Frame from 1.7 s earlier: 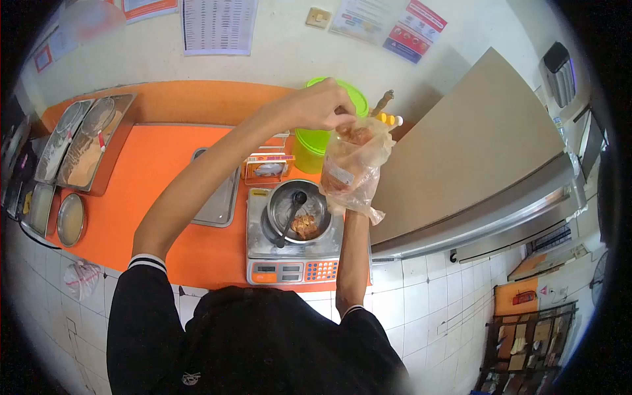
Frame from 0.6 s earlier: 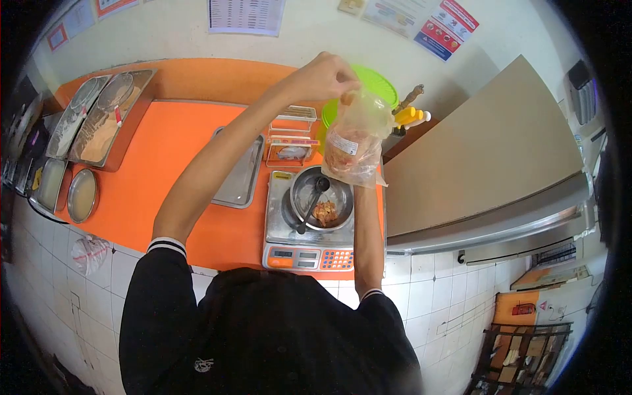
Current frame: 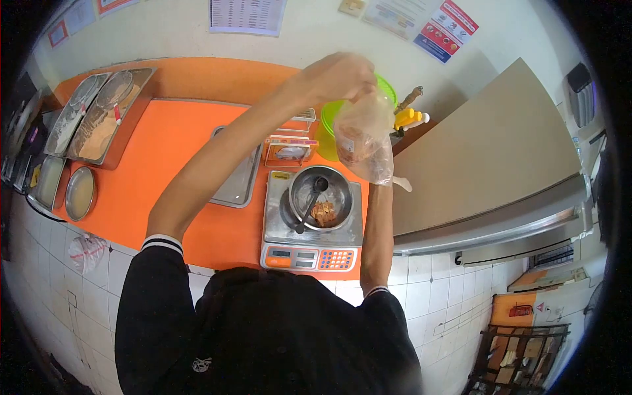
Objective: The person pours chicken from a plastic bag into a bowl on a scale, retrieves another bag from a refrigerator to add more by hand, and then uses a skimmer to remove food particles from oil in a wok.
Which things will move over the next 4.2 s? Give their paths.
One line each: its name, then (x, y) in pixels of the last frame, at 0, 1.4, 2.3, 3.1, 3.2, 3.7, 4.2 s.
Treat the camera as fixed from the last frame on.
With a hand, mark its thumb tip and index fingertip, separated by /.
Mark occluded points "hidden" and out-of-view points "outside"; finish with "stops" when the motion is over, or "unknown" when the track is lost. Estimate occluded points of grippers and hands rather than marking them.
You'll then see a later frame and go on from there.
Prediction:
clear plastic chicken bag with white label: (363, 136) (352, 138) (356, 139) (349, 124) (348, 120) (341, 124) (337, 130)
left hand: (366, 89)/(368, 85) (348, 77)/(350, 74) (345, 81)/(350, 78) (312, 65)/(311, 62) (301, 70)/(298, 68) (284, 79)/(281, 82) (289, 84)/(286, 83)
right hand: (380, 123)/(363, 113) (349, 146)/(339, 140) (350, 172)/(343, 167) (378, 164)/(375, 157) (390, 160)/(385, 151) (388, 150)/(377, 137) (354, 169)/(357, 151)

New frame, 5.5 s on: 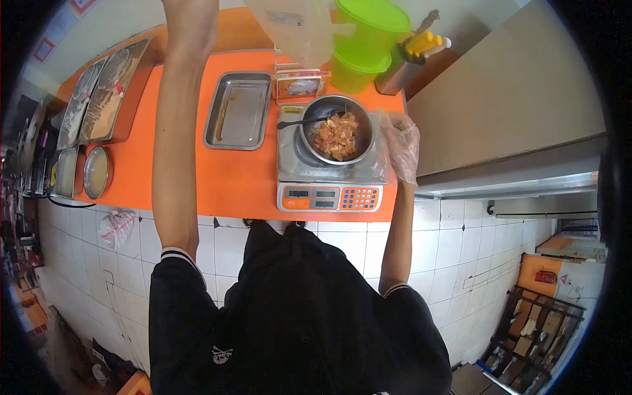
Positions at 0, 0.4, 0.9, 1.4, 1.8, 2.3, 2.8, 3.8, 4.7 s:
clear plastic chicken bag with white label: (296, 25) (375, 53) (373, 70) (374, 96) (139, 221) (123, 261) (100, 240) (111, 233) (111, 233)
left hand: outside outside (257, 102)/(264, 102) (227, 312)/(229, 316) (230, 318)/(232, 318) (190, 331)/(195, 330) (124, 293)/(127, 294) (96, 300)/(98, 302) (130, 339)/(130, 336)
right hand: (384, 117)/(384, 121) (378, 114)/(367, 84) (416, 90)/(421, 84) (387, 128)/(408, 124) (154, 232)/(147, 223) (115, 254)/(117, 251) (98, 237)/(98, 236) (106, 243)/(107, 244) (135, 315)/(143, 298)

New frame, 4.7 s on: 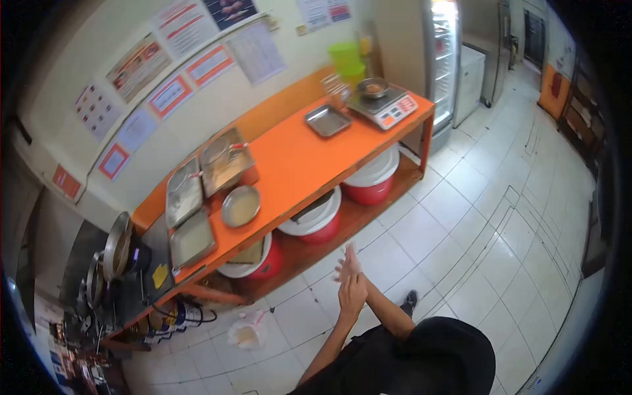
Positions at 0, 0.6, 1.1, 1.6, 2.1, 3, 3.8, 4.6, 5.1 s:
plastic bag of red raw meat: hidden hidden hidden hidden hidden hidden (399, 26) (400, 23) (411, 17)
glass refrigerator door: (444, 69) (444, 69) (444, 69) (444, 69) (439, 61) (442, 34) (490, 47) (473, 24) (473, 24)
left hand: (361, 279)/(359, 277) (430, 178)/(427, 179) (428, 117)/(424, 116) (438, 70)/(431, 65) (433, 50)/(425, 49) (424, 42)/(427, 49) (435, 101)/(438, 105) (424, 9)/(418, 1) (425, 4)/(425, 1)
right hand: (353, 247)/(345, 255) (432, 143)/(419, 141) (453, 146)/(451, 150) (478, 147)/(477, 151) (472, 117)/(472, 122) (477, 116)/(476, 118) (489, 91)/(488, 92) (485, 108)/(484, 110) (447, 24)/(446, 23)

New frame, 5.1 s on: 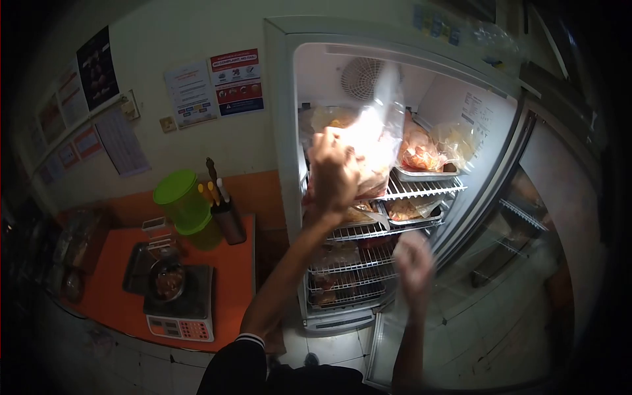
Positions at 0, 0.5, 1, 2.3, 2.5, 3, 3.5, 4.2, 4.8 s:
plastic bag of yellow marinated chicken: (331, 120) (331, 120) (350, 141) (274, 233) (197, 278) (146, 291) (101, 356) (91, 341) (91, 296)
plastic bag of red raw meat: (363, 148) (389, 167) (396, 163) (363, 141) (370, 144) (346, 163) (346, 163) hidden hidden
left hand: (349, 151)/(356, 136) (341, 141)/(334, 122) (339, 112)/(318, 114) (200, 134)/(230, 151) (161, 218)/(182, 221) (131, 276)/(145, 270) (104, 341)/(114, 336) (95, 346)/(102, 345) (86, 303)/(92, 302)
right hand: (397, 256)/(404, 246) (420, 162)/(421, 150) (440, 157)/(439, 151) (379, 134)/(391, 120) (382, 136)/(391, 124) (323, 234)/(325, 219) (154, 369)/(150, 362) (119, 360)/(110, 353) (125, 286)/(123, 282)

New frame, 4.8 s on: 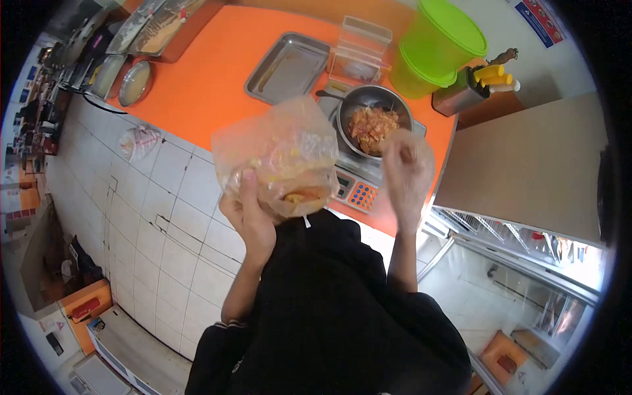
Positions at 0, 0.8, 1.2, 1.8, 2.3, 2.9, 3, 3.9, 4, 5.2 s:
plastic bag of yellow marinated chicken: (279, 160) (236, 78) (229, 78) (244, 81) (265, 56) (266, 65) (260, 67) (241, 77) stops
left hand: (246, 172)/(260, 165) (214, 80)/(231, 81) (208, 62)/(226, 63) (216, 68)/(234, 70) (233, 45)/(253, 45) (228, 54)/(249, 52) (226, 57)/(247, 56) (215, 71)/(233, 70) (213, 72)/(232, 72) (218, 69)/(237, 68)
right hand: (382, 150)/(385, 143) (281, 117)/(274, 105) (246, 108)/(242, 102) (240, 114)/(237, 105) (280, 85)/(270, 73) (395, 97)/(395, 112) (389, 107)/(388, 107) (386, 108)/(395, 115) (386, 107)/(391, 110) (294, 97)/(287, 86)

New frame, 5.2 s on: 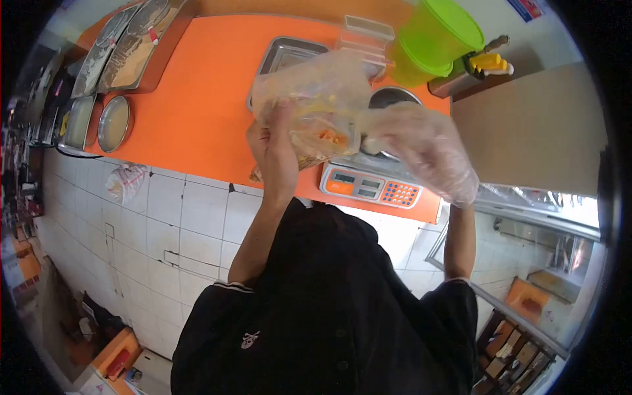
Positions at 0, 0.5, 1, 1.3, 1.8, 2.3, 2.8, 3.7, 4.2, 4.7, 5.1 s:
plastic bag of yellow marinated chicken: (310, 109) (311, 92) (327, 98) (325, 94) (353, 60) (322, 87) (314, 89) (313, 98) (303, 105) stops
left hand: (282, 103)/(299, 99) (277, 70)/(298, 61) (299, 71)/(317, 68) (295, 71)/(313, 71) (316, 39)/(338, 38) (276, 68)/(303, 66) (269, 74)/(294, 71) (269, 82)/(294, 81) (260, 97)/(282, 94) (262, 101)/(275, 95) (265, 100)/(281, 95)
right hand: (390, 138)/(380, 126) (335, 123)/(321, 109) (310, 124)/(300, 112) (315, 124)/(305, 118) (466, 59)/(459, 46) (417, 112)/(410, 109) (435, 110)/(425, 102) (438, 127)/(433, 116) (403, 129)/(399, 119) (418, 123)/(420, 116) (444, 101)/(450, 100)

